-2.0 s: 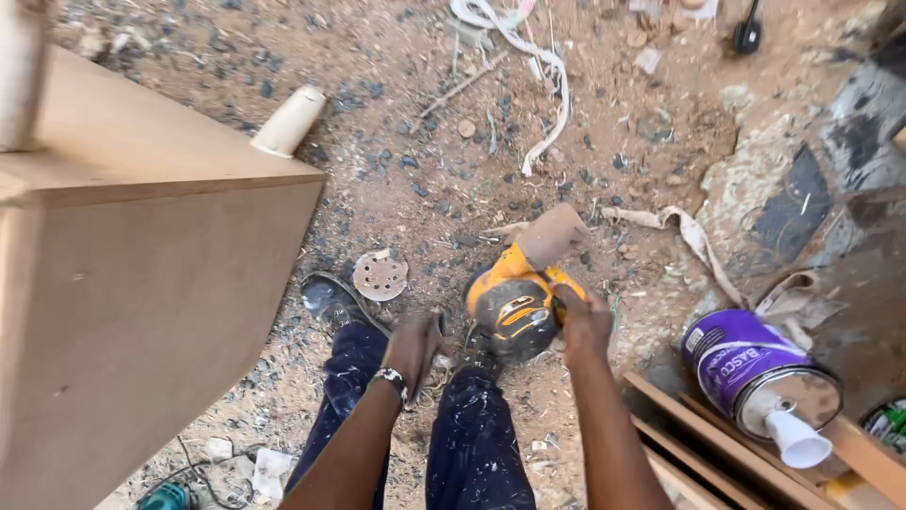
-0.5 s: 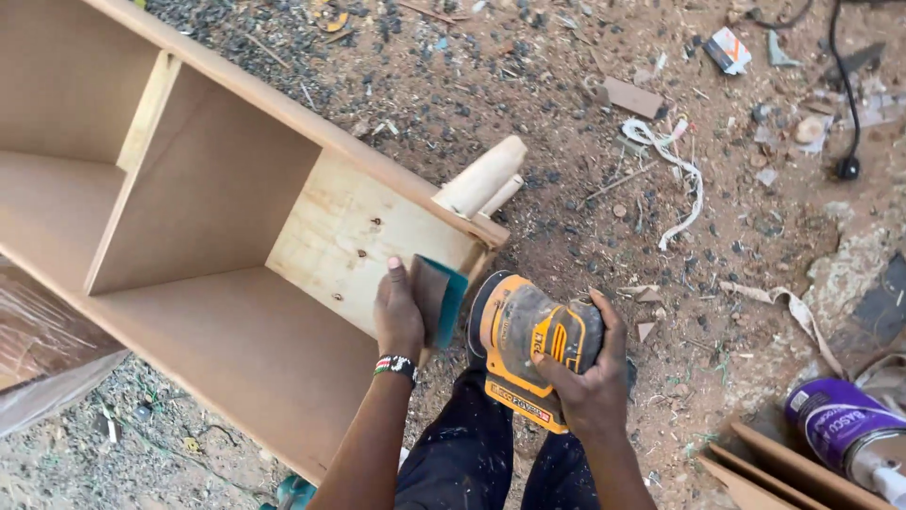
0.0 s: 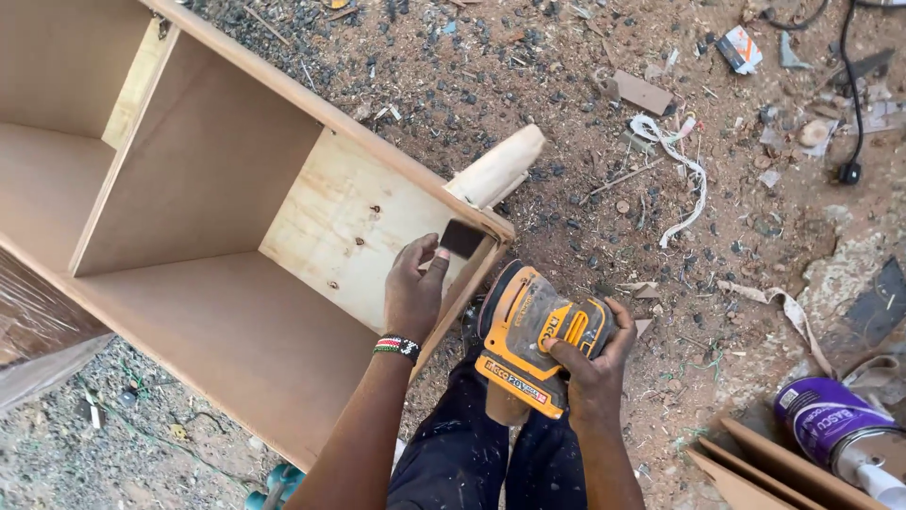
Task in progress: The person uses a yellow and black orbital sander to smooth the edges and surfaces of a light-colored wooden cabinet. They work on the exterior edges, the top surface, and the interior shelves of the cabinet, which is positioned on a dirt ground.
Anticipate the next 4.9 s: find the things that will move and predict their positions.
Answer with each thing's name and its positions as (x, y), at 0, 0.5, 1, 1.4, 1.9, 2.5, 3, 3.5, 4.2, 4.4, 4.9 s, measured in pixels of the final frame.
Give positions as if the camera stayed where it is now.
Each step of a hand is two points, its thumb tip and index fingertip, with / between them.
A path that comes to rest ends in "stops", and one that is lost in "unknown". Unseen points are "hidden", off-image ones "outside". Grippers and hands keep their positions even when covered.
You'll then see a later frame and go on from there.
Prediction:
yellow and black orbital sander: (541, 337) (539, 332) (516, 318) (498, 325) (531, 269) (510, 308) (509, 315) (507, 314) (513, 300) (522, 281) (520, 295)
left hand: (443, 252)/(435, 237) (514, 204)/(521, 196) (522, 198)/(531, 197) (546, 206)/(552, 197) (556, 223)/(565, 190) (545, 200)/(557, 179) (546, 210)/(558, 195) (553, 221)/(552, 205) (554, 227)/(547, 201) (560, 226)/(554, 190) (556, 233)/(566, 188)
right hand: (552, 344)/(603, 305) (549, 337)/(587, 305) (533, 327)/(562, 283) (514, 338)/(540, 298) (546, 274)/(575, 250) (529, 324)/(558, 277) (526, 329)/(553, 285) (524, 329)/(549, 284) (530, 312)/(554, 276) (533, 287)/(557, 263) (535, 301)/(560, 270)

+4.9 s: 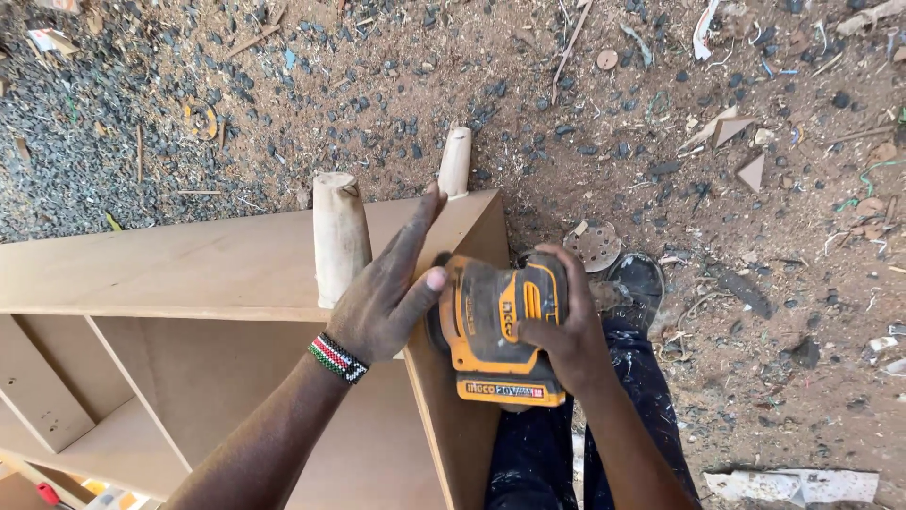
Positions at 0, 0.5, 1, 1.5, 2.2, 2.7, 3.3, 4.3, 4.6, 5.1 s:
yellow and black orbital sander: (501, 326) (519, 260) (509, 321) (497, 363) (493, 372) (513, 300) (517, 265) (497, 260) (514, 243) (483, 235)
left hand: (447, 271)/(437, 186) (458, 253)/(439, 194) (459, 256)/(444, 220) (444, 244)/(431, 195) (442, 249)/(428, 194) (460, 255)/(439, 215) (484, 168)/(462, 186) (462, 96)/(449, 147) (458, 89)/(454, 144) (463, 113)/(461, 134)
right hand: (516, 330)/(540, 249) (531, 257)/(553, 206) (522, 325)/(542, 251) (516, 374)/(537, 283) (516, 384)/(531, 300) (529, 297)/(545, 244) (529, 260)/(544, 213) (519, 259)/(538, 203) (525, 243)/(538, 186) (488, 243)/(467, 162)

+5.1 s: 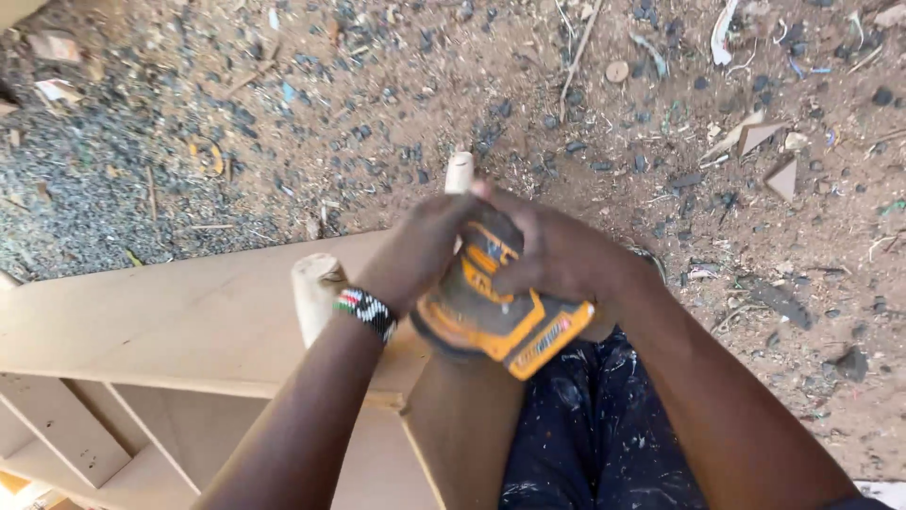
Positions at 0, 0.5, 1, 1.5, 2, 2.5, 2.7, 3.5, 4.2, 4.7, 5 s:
yellow and black orbital sander: (493, 295) (526, 292) (540, 301) (526, 378) (540, 385) (551, 359) (544, 394) (536, 294) (528, 307) (544, 251) (543, 267)
left hand: (462, 174)/(463, 187) (544, 222)/(544, 221) (577, 245)/(559, 250) (577, 313)/(540, 309) (587, 328)/(549, 329) (584, 291)/(549, 302) (585, 321)/(548, 340) (495, 197)/(483, 230) (476, 183)/(476, 245) (504, 180)/(473, 223) (504, 179)/(477, 224)
right hand: (497, 306)/(471, 212) (512, 280)/(529, 202) (534, 286)/(560, 224) (532, 365)/(565, 295) (550, 399)/(576, 326) (542, 396)/(570, 329) (543, 457)/(596, 351) (540, 324)/(591, 274) (536, 344)/(586, 289) (537, 260)/(587, 240) (538, 282)/(585, 255)

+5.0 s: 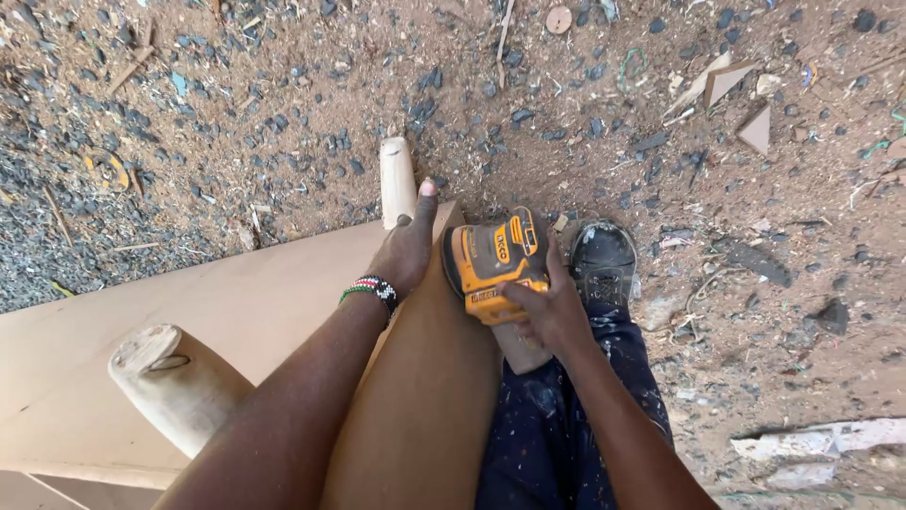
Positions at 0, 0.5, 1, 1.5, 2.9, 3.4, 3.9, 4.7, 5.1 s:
yellow and black orbital sander: (497, 264) (499, 236) (499, 253) (501, 249) (499, 264) (493, 260) (486, 270) (502, 245) (497, 228)
right hand: (491, 284)/(544, 242) (492, 246)/(541, 216) (493, 274)/(547, 236) (493, 274)/(544, 233) (491, 289)/(544, 243) (493, 280)/(545, 239) (487, 306)/(542, 253) (494, 250)/(548, 223) (493, 242)/(545, 212)

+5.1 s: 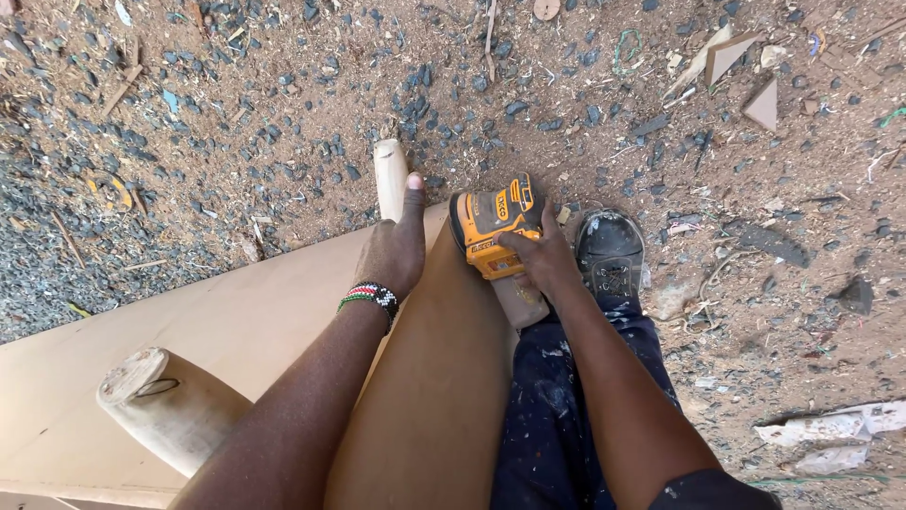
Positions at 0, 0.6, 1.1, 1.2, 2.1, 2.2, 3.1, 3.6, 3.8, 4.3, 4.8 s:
yellow and black orbital sander: (497, 227) (483, 323) (459, 366) (453, 395) outside outside outside outside outside outside outside
left hand: (419, 169)/(413, 233) (414, 205)/(402, 162) (362, 141)/(402, 238) (353, 152)/(371, 228) outside outside outside/(428, 480) outside/(472, 480) outside outside outside
right hand: (492, 241)/(545, 206) (496, 378)/(548, 285) (475, 440)/(537, 323) (474, 478)/(538, 348) outside/(574, 481) outside/(587, 489) outside/(572, 489) outside outside outside/(608, 464) outside

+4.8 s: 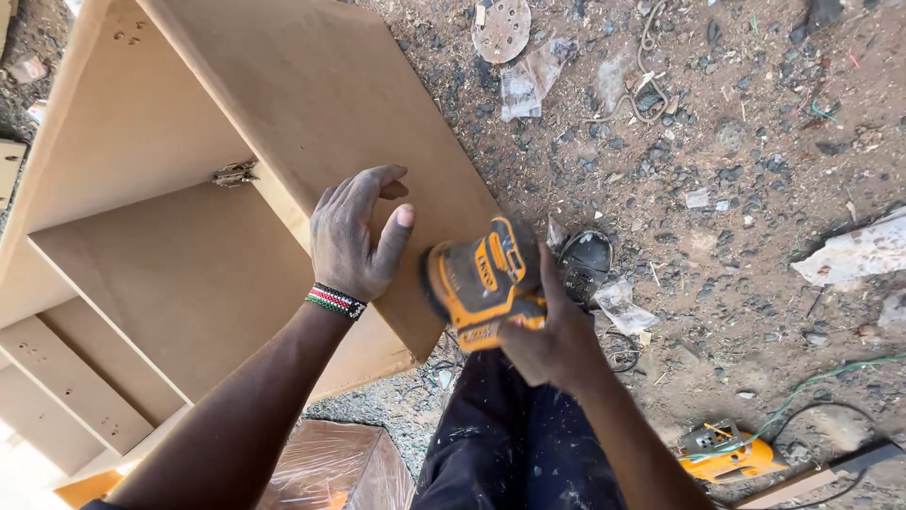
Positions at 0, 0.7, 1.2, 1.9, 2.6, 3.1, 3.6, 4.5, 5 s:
yellow and black orbital sander: (481, 283) (485, 281) (492, 319) (492, 339) (484, 328) (510, 252) (510, 286) (498, 303) (541, 229)
left hand: (411, 212)/(402, 170) (432, 200)/(404, 186) (567, 280)/(539, 247) (544, 287)/(509, 267) (523, 271)/(500, 240) (559, 221)/(538, 206) (565, 252)/(538, 251) (534, 250)/(512, 258) (589, 202)/(559, 211)
right hand: (493, 330)/(543, 245) (491, 334)/(545, 243) (488, 373)/(541, 266) (506, 393)/(543, 283) (475, 389)/(534, 300) (513, 281)/(550, 258) (510, 325)/(556, 289) (499, 347)/(538, 306) (534, 252)/(571, 239)

